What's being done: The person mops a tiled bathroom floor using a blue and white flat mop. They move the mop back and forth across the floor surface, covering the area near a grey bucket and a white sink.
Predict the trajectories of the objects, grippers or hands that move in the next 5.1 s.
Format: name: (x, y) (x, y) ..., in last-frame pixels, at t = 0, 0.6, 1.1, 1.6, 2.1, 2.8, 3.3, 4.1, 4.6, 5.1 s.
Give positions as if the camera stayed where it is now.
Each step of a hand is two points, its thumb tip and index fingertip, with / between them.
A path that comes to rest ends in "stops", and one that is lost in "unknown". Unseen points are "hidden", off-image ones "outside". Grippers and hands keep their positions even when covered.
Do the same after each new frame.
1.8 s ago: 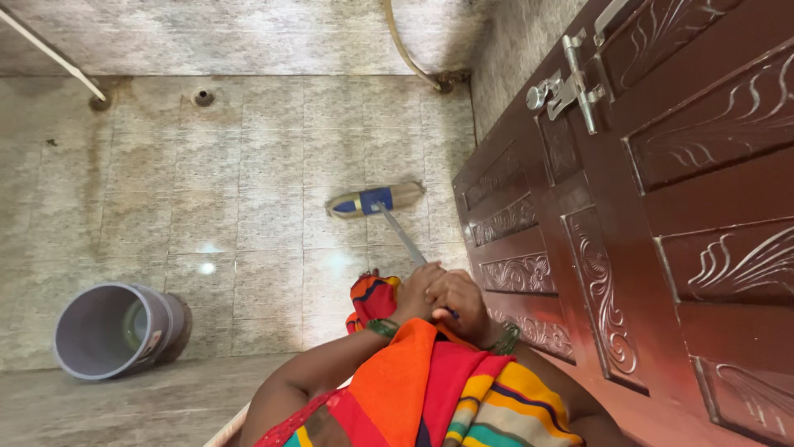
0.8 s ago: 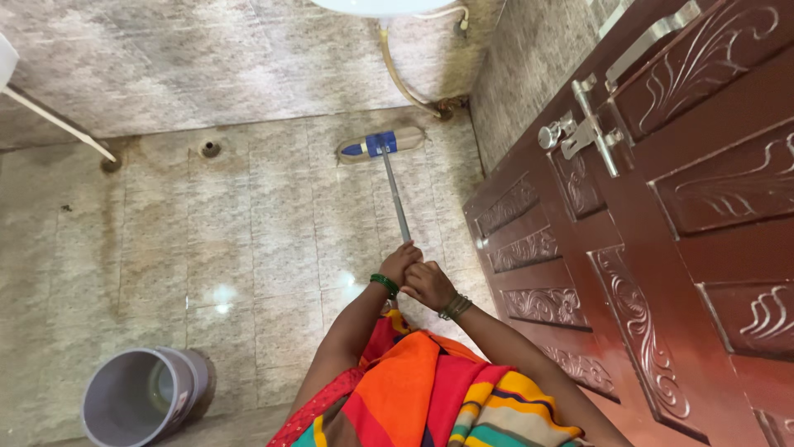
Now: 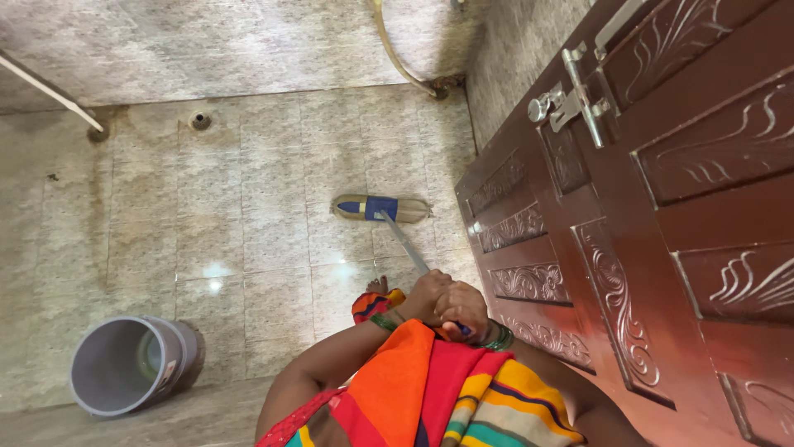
blue and white flat mop with grey handle: (385, 215) (357, 127) (366, 178) (373, 202) (342, 121) (389, 220) (383, 188) (386, 172) (401, 229) (383, 137)
left hand: (456, 314)/(453, 300) (399, 235)/(400, 223) (432, 284)/(431, 274) (438, 292)/(434, 285) (393, 242)/(394, 231) (462, 306)/(460, 282) (443, 271)/(443, 253) (445, 280)/(442, 270) (468, 319)/(468, 308) (415, 241)/(416, 226)
right hand: (444, 322)/(446, 321) (377, 251)/(387, 246) (417, 299)/(423, 291) (414, 311)/(420, 307) (377, 262)/(381, 252) (448, 318)/(451, 317) (427, 273)/(430, 274) (429, 283)/(433, 286) (450, 324)/(448, 324) (391, 241)/(398, 243)

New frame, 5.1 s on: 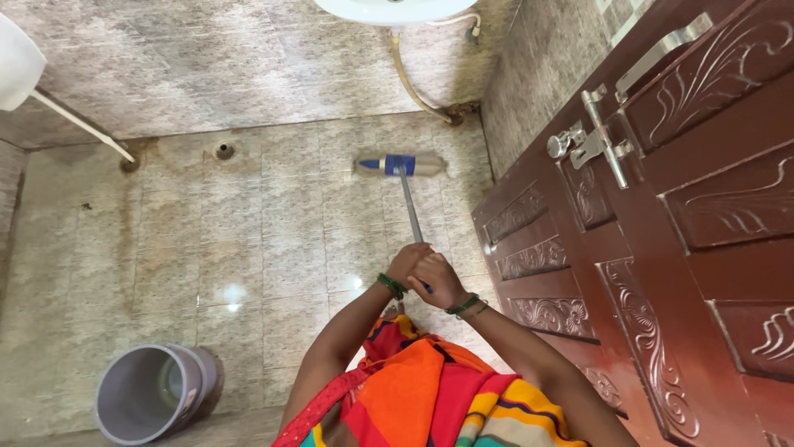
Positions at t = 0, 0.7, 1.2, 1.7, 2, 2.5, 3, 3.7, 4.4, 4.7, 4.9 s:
blue and white flat mop with grey handle: (402, 171) (438, 253) (453, 246) (448, 180) (448, 208) (436, 245) (415, 156) (416, 257) (365, 171) (361, 162) (372, 191)
left hand: (434, 274)/(435, 259) (510, 343)/(508, 331) (489, 334)/(489, 329) (451, 303)/(453, 292) (465, 328)/(467, 317) (472, 353)/(467, 345) (443, 265)/(451, 248) (501, 346)/(496, 334) (420, 267)/(422, 259) (408, 269)/(410, 262) (435, 287)/(435, 280)
right hand: (410, 278)/(417, 280) (496, 350)/(492, 350) (472, 349)/(472, 351) (425, 316)/(435, 316) (445, 350)/(458, 351) (449, 379)/(462, 376) (415, 276)/(426, 275) (492, 359)/(490, 355) (408, 290)/(402, 271) (410, 300)/(403, 282) (437, 315)/(430, 294)

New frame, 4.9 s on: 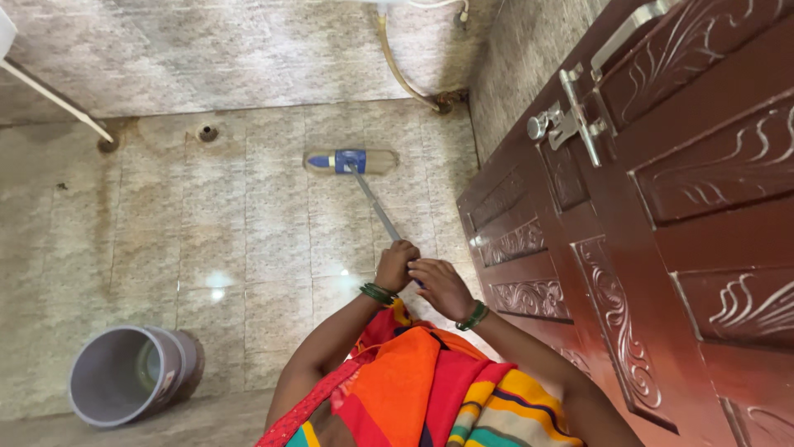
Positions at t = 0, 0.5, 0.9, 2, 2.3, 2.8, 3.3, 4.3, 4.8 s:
blue and white flat mop with grey handle: (355, 169) (378, 235) (340, 161) (390, 253) (377, 199) (365, 152) (395, 271) (359, 151) (390, 259)
left hand: (417, 267)/(418, 261) (452, 309)/(448, 300) (400, 244)/(397, 239) (473, 331)/(467, 324) (443, 287)/(436, 280) (411, 270)/(409, 263) (475, 345)/(471, 335) (404, 274)/(403, 260) (463, 343)/(460, 333)
right hand: (418, 292)/(411, 272) (446, 337)/(445, 320) (390, 263)/(391, 249) (467, 352)/(466, 337) (420, 305)/(425, 289) (398, 295)/(401, 278) (467, 361)/(465, 346) (391, 291)/(391, 279) (448, 362)/(453, 356)

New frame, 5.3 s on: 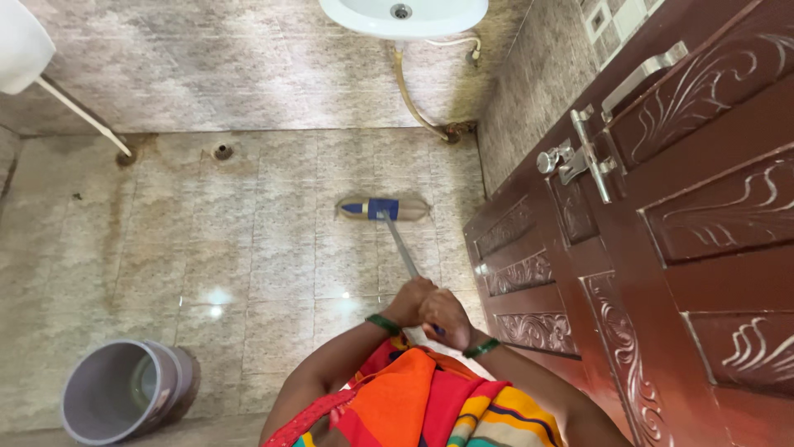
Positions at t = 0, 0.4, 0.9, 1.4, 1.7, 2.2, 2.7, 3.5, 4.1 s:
blue and white flat mop with grey handle: (386, 215) (372, 162) (379, 238) (368, 232) (355, 164) (365, 179) (405, 265) (395, 155) (386, 262)
left hand: (444, 308)/(438, 305) (403, 275)/(411, 258) (442, 334)/(437, 326) (433, 314)/(427, 313) (395, 243)/(392, 238) (415, 286)/(412, 277) (482, 359)/(480, 345) (415, 266)/(420, 248) (455, 359)/(451, 348)
right hand: (423, 321)/(431, 322) (388, 295)/(393, 285) (422, 357)/(430, 342) (403, 342)/(414, 338) (375, 261)/(384, 254) (400, 309)/(407, 294) (474, 374)/(474, 373) (393, 281)/(400, 273) (445, 378)/(452, 377)

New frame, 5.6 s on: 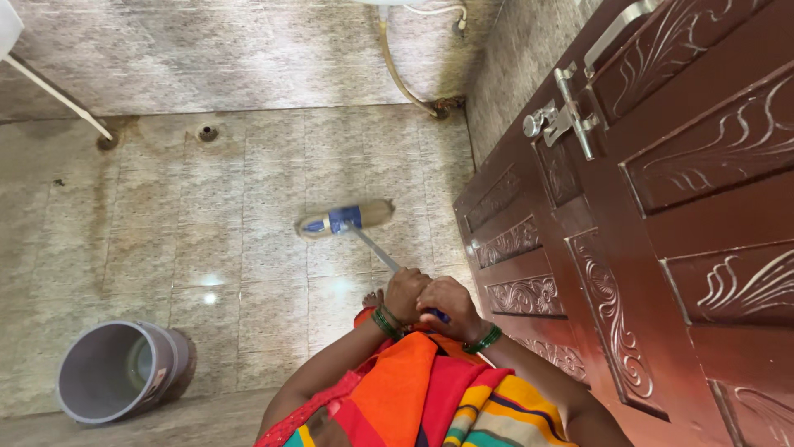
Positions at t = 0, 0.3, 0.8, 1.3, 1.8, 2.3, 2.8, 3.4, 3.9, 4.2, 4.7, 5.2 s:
blue and white flat mop with grey handle: (350, 225) (351, 232) (301, 158) (320, 190) (371, 245) (332, 150) (327, 160) (370, 250) (346, 149) (343, 142) (387, 230) (389, 168)
left hand: (434, 301)/(428, 294) (434, 311)/(429, 305) (368, 247)/(365, 240) (406, 270)/(402, 261) (457, 328)/(453, 315) (389, 242)/(387, 235) (393, 262)/(391, 256) (441, 325)/(437, 307) (392, 247)/(391, 238) (398, 249)/(396, 244) (446, 305)/(448, 291) (427, 257)/(427, 238)
right hand: (418, 318)/(424, 306) (421, 332)/(426, 329) (352, 265)/(354, 258) (388, 286)/(392, 276) (445, 334)/(444, 336) (368, 255)/(376, 252) (383, 286)/(382, 263) (429, 346)/(432, 337) (378, 269)/(377, 256) (386, 273)/(386, 260) (438, 318)/(444, 310) (407, 265)/(416, 262)

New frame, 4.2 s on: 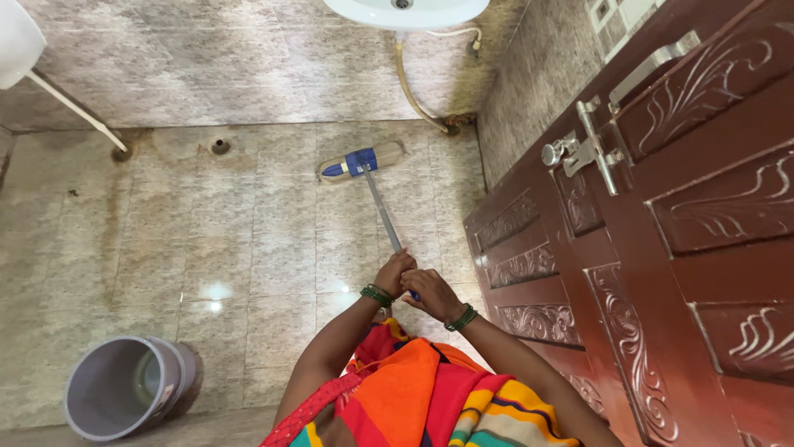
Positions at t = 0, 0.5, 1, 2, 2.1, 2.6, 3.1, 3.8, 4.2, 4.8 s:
blue and white flat mop with grey handle: (365, 168) (410, 261) (411, 196) (442, 262) (442, 266) (420, 190) (419, 177) (390, 266) (368, 193) (366, 207)
left hand: (416, 276)/(414, 270) (466, 338)/(468, 324) (446, 286)/(447, 267) (495, 352)/(492, 339) (499, 359)/(496, 345) (444, 277)/(441, 272) (437, 301)/(439, 290) (470, 353)/(465, 343) (420, 280)/(417, 274) (435, 315)/(433, 304)
right hand: (405, 301)/(405, 288) (464, 358)/(469, 349) (428, 297)/(437, 293) (484, 359)/(490, 353) (488, 368)/(493, 364) (422, 287)/(429, 284) (418, 320)/(425, 312) (458, 368)/(461, 360) (404, 292)/(407, 286) (425, 332)/(428, 322)

